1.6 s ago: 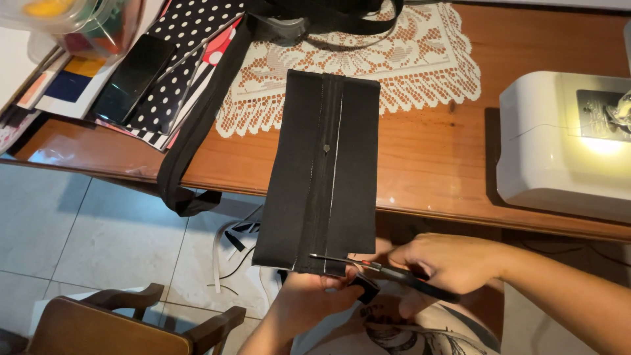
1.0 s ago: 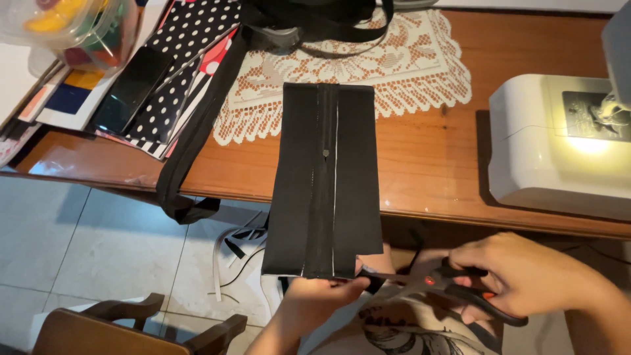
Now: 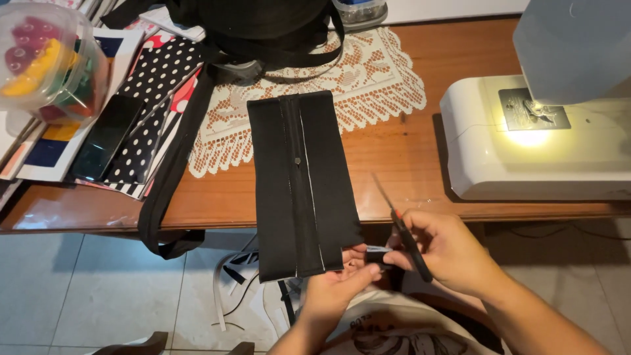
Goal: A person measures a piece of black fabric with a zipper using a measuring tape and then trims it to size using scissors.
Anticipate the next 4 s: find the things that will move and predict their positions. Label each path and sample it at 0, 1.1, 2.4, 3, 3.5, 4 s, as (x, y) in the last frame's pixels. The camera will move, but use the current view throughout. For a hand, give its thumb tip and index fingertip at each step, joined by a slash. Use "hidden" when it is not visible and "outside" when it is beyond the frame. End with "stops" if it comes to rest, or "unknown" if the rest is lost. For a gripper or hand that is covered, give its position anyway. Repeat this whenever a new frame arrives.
black zippered fabric piece: (302, 183) (322, 165) stops
black-handled scissors: (401, 226) (346, 215) (344, 210) (342, 209) (391, 220) (434, 299)
small black fabric scrap: (378, 257) (354, 246) (350, 250) (353, 254) (358, 253) (364, 253)
left hand: (375, 273)/(368, 251) (343, 246)/(360, 248) (348, 251)/(363, 250) (337, 243)/(343, 268) (352, 250)/(361, 254) (360, 248)/(360, 270)
right hand: (385, 259)/(397, 248) (382, 237)/(377, 231) (359, 248)/(370, 241) (360, 248)/(371, 241) (388, 271)/(411, 256) (432, 334)/(445, 321)

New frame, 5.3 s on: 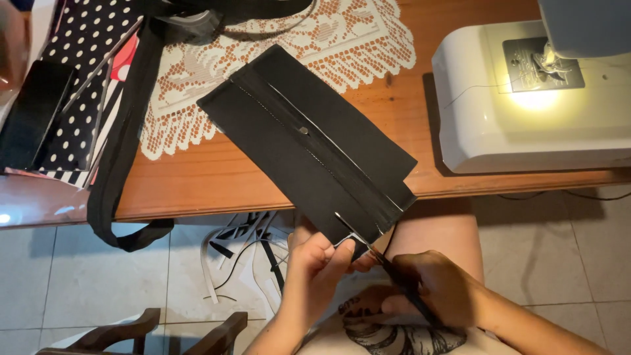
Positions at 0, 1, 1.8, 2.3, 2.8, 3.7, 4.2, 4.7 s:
black zippered fabric piece: (310, 144) (307, 147) (297, 144) (297, 144) (295, 154) (310, 163) (324, 165) (312, 164)
black-handled scissors: (385, 264) (381, 261) (367, 259) (367, 261) (426, 256) (403, 264) (392, 263) (398, 280)
small black fabric scrap: (353, 247) (354, 246) (337, 243) (336, 246) (303, 255) (308, 269) (311, 273) (317, 275)
left hand: (352, 240)/(361, 251) (347, 242)/(329, 277) (337, 245)/(322, 229) (334, 246)/(321, 232) (301, 253)/(291, 236) (308, 267)/(306, 248) (312, 273)/(305, 249) (319, 272)/(315, 247)
right hand: (384, 305)/(394, 291) (378, 297)/(406, 294) (364, 298)/(349, 279) (370, 303)/(367, 290) (450, 315)/(468, 294) (436, 311)/(469, 278) (434, 302)/(461, 306) (430, 326)/(446, 328)

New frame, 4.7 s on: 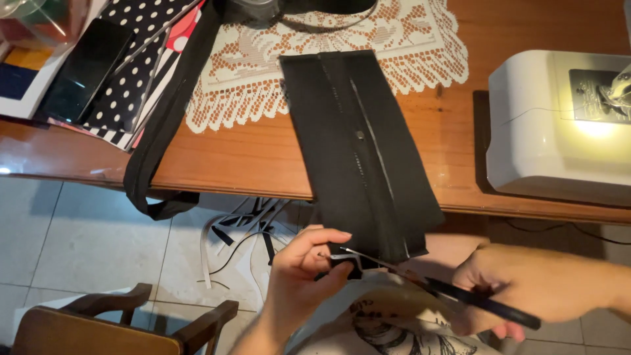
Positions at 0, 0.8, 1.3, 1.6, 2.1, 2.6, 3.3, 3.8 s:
black zippered fabric piece: (361, 156) (382, 164) (386, 165) (385, 165) (380, 164) (384, 161) (356, 103) (356, 103)
black-handled scissors: (426, 282) (429, 264) (419, 263) (412, 262) (407, 260) (410, 258) (424, 218) (414, 67)
small black fabric scrap: (346, 266) (357, 276) (359, 277) (361, 276) (363, 273) (369, 274) (326, 204) (276, 154)
left hand: (348, 263)/(347, 239) (359, 276)/(360, 249) (363, 277)/(364, 250) (364, 277)/(366, 247) (368, 274)/(367, 244) (372, 275)/(372, 240) (327, 214)/(315, 164) (277, 159)/(266, 135)
right hand: (456, 331)/(472, 335) (462, 311)/(504, 293) (445, 311)/(478, 285) (440, 306)/(474, 280) (434, 290)/(474, 273) (436, 301)/(472, 273) (438, 271)/(483, 243) (452, 107)/(459, 106)

